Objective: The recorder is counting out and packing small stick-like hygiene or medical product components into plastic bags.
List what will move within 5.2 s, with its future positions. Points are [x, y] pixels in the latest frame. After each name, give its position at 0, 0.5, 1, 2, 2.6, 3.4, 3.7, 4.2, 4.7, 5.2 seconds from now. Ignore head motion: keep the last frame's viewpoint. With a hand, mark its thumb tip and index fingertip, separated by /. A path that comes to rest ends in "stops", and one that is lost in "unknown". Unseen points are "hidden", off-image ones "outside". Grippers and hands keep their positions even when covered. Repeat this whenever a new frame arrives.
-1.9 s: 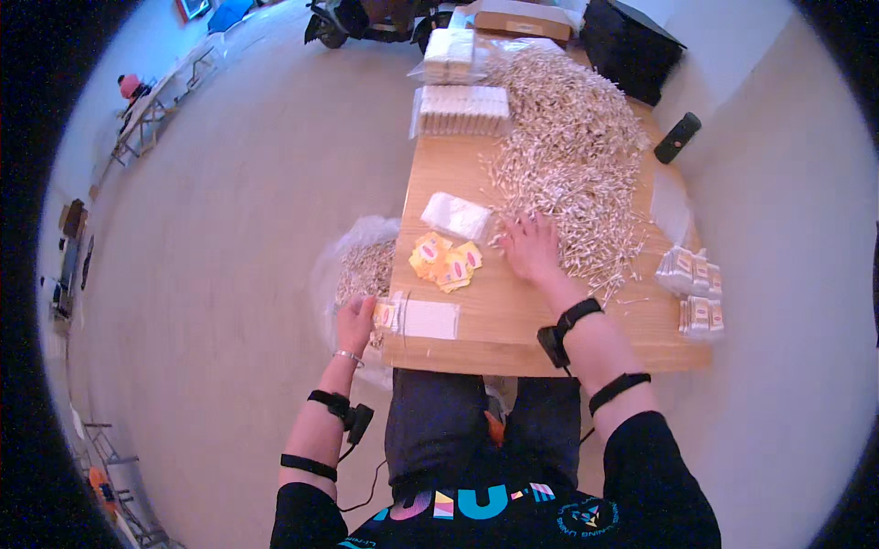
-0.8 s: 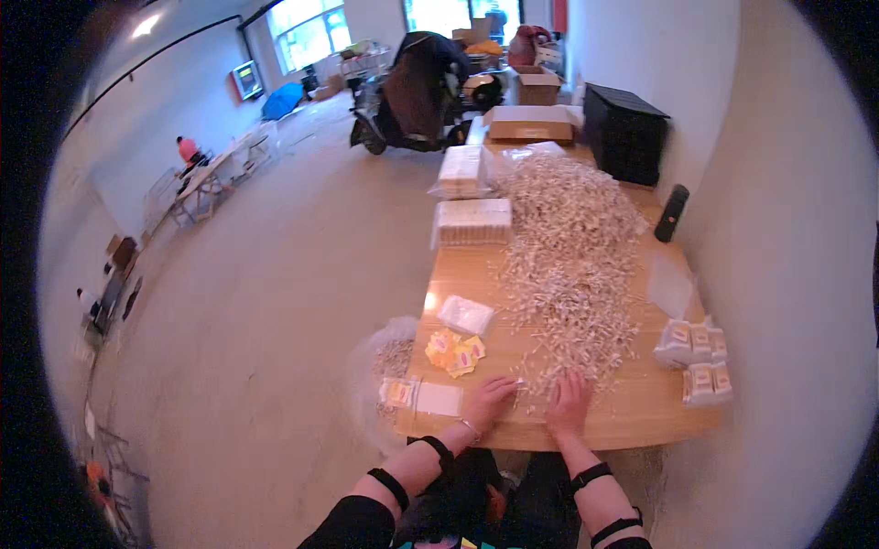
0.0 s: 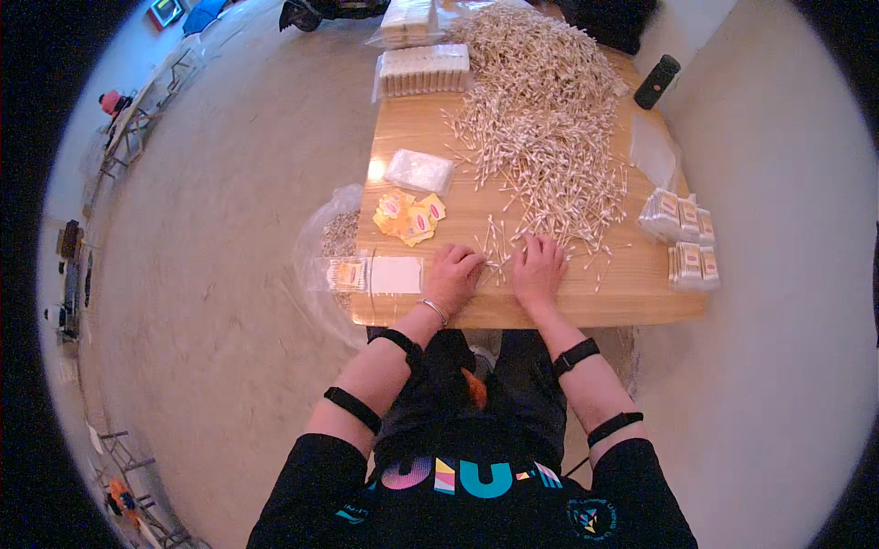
right hand: [519, 251]/[527, 238] [497, 264]/[504, 248] [517, 254]/[521, 247] [493, 256]/[492, 251] [525, 249]/[524, 245] [490, 260]/[488, 251] [498, 262]/[500, 246] [518, 267]/[515, 257] [546, 247]/[544, 242] [517, 243]/[515, 238]

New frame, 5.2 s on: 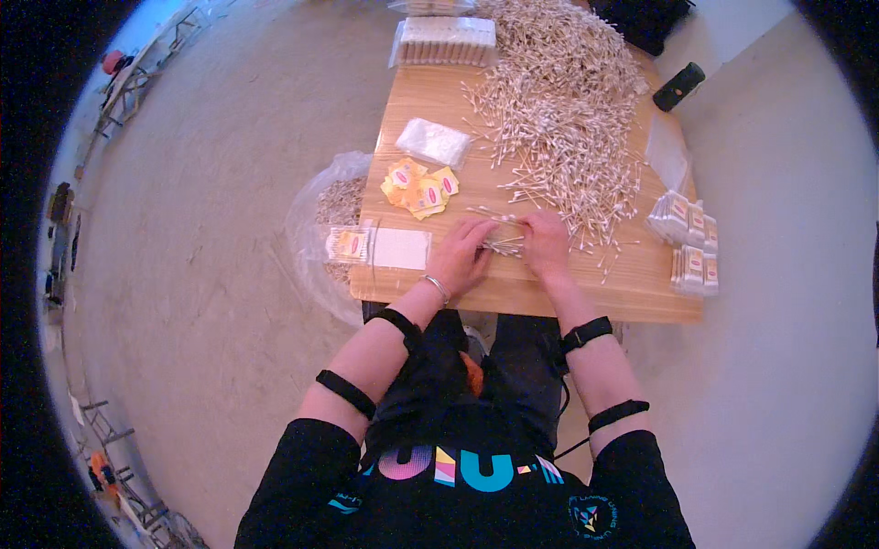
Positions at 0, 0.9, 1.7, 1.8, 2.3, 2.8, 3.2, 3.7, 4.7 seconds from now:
bunch of cotton swabs: [503, 243] [506, 241] [505, 241] [503, 241] [509, 243] [502, 248] [482, 238] [470, 249] [470, 250]
left hand: [485, 252]/[491, 230] [493, 251]/[490, 215] [494, 255]/[496, 232] [492, 254]/[494, 232] [488, 247]/[491, 241] [489, 255]/[491, 228] [477, 244]/[481, 216] [450, 220]/[457, 202] [452, 217]/[458, 204]
right hand: [526, 226]/[524, 220] [531, 233]/[529, 225] [521, 237]/[521, 234] [521, 239]/[521, 237] [550, 243]/[551, 239] [532, 241]/[536, 227] [481, 251]/[497, 219] [463, 288]/[488, 239] [466, 280]/[482, 234]

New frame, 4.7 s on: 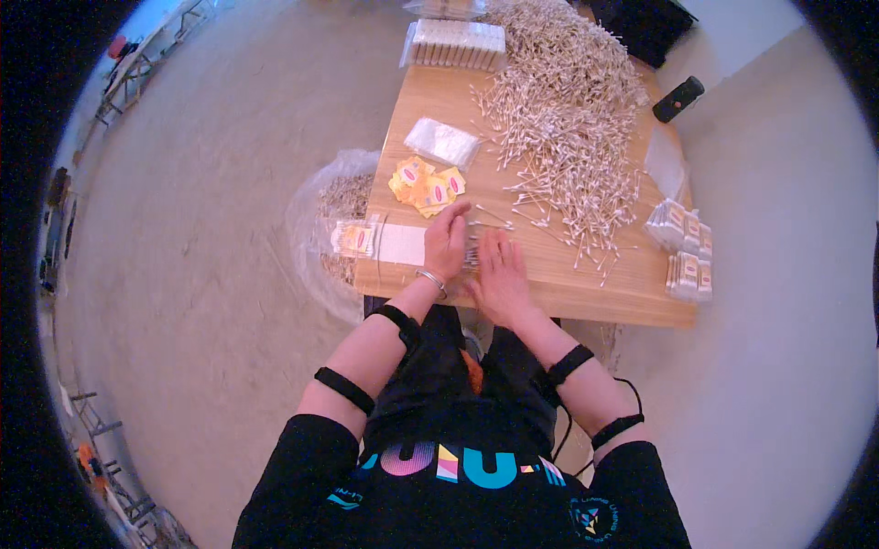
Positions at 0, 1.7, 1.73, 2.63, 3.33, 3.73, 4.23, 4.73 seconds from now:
right hand: [468, 280]/[486, 234] [471, 272]/[491, 230] [473, 268]/[494, 227] [492, 233]/[498, 211] [490, 260]/[507, 221] [496, 243]/[512, 213] [468, 272]/[495, 231] [459, 276]/[492, 234]

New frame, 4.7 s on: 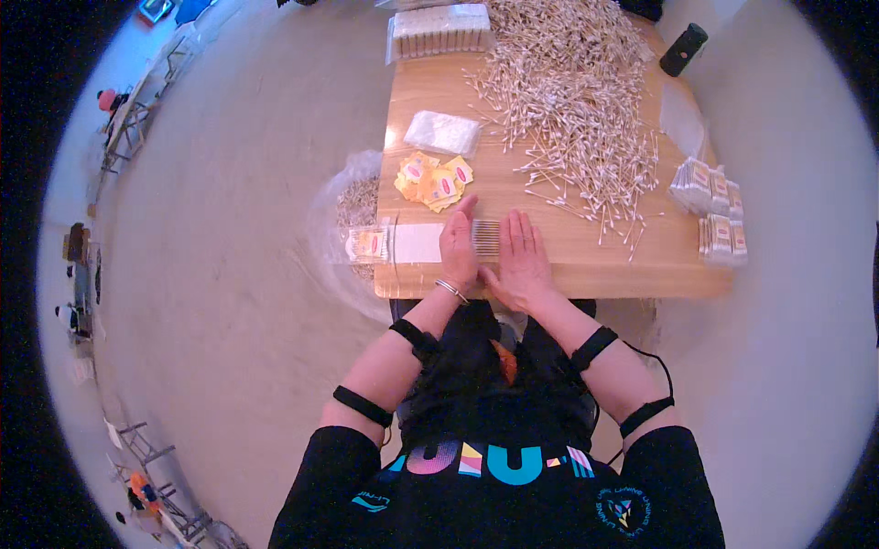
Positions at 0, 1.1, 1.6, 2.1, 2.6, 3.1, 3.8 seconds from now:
left hand: [456, 210]/[470, 197] [483, 283]/[480, 252] [492, 289]/[484, 249] [493, 284]/[483, 242] [494, 278]/[483, 237] [495, 274]/[483, 236] [484, 260]/[475, 227]

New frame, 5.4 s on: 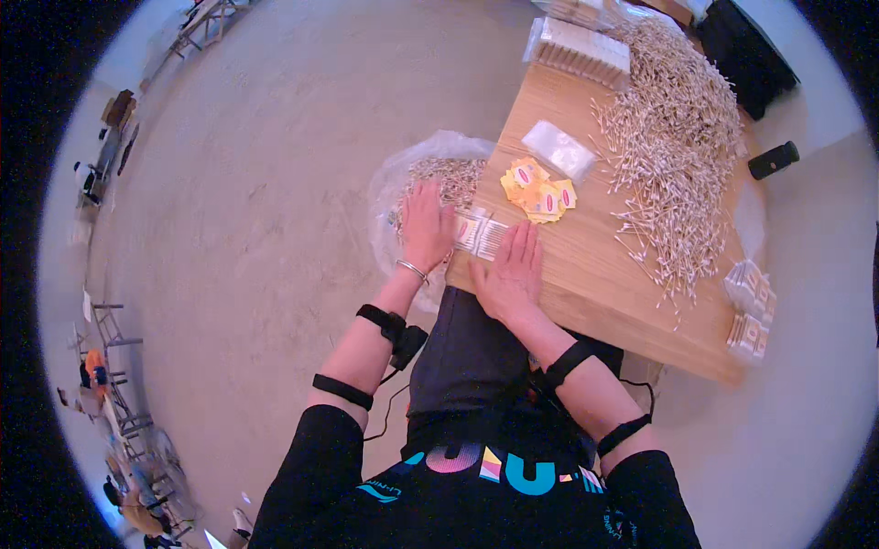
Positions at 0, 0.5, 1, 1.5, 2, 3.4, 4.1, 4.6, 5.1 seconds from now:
bunch of cotton swabs: [489, 239] [472, 232] hidden hidden hidden hidden hidden hidden hidden
bunch of cotton swabs: hidden hidden hidden hidden hidden [576, 243] [593, 275] [590, 271] [594, 278]
small clear swab bag with orange label: [463, 229] [464, 229] [462, 229] [463, 227] [442, 222] stops
left hand: [450, 209]/[441, 181] [448, 205]/[457, 198] [442, 199]/[457, 193] [447, 198]/[464, 196] [500, 229]/[500, 198] [575, 266]/[576, 246] [582, 280]/[593, 256] stops
right hand: [476, 262]/[519, 225] [455, 258]/[496, 217] [478, 215]/[503, 191] [465, 215]/[487, 187] [657, 275]/[676, 270] [581, 232]/[584, 224] [637, 274]/[643, 263] [603, 266]/[605, 262] [643, 258]/[645, 242]

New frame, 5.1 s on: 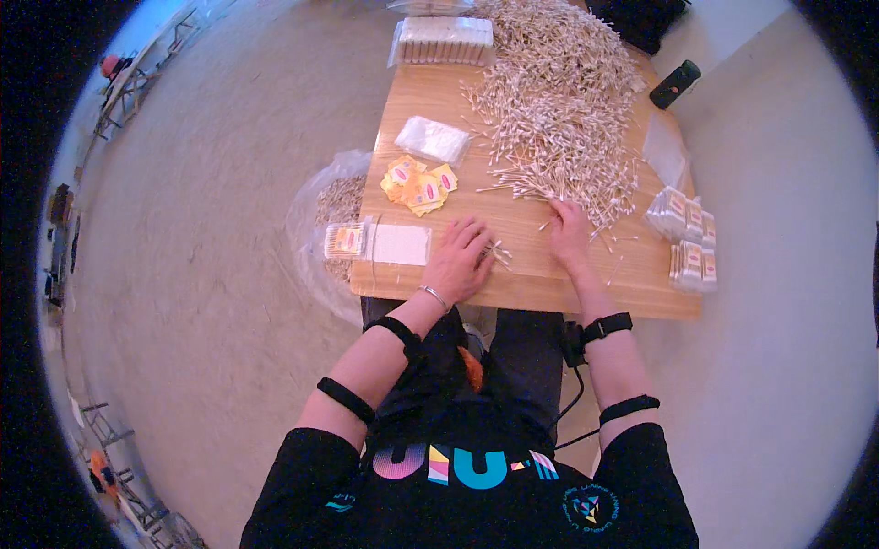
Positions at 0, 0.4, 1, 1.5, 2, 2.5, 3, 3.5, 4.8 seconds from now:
bunch of cotton swabs: [497, 251] [500, 262] [500, 261] [491, 252] [498, 253] [494, 253] [469, 238] [468, 250] [492, 231]
left hand: [490, 257]/[490, 233] [490, 264]/[489, 251] [491, 264]/[489, 248] [492, 260]/[482, 221] [491, 262]/[487, 233] [489, 261]/[487, 231] [456, 234]/[458, 214] [451, 228]/[452, 211] [470, 256]/[472, 227]
right hand: [551, 218]/[549, 203] [544, 227]/[552, 222] [546, 214]/[546, 209] [506, 233]/[500, 220] [545, 225]/[545, 221] [533, 234]/[532, 229] [466, 268]/[486, 224] [465, 284]/[480, 236] [506, 262]/[511, 242]

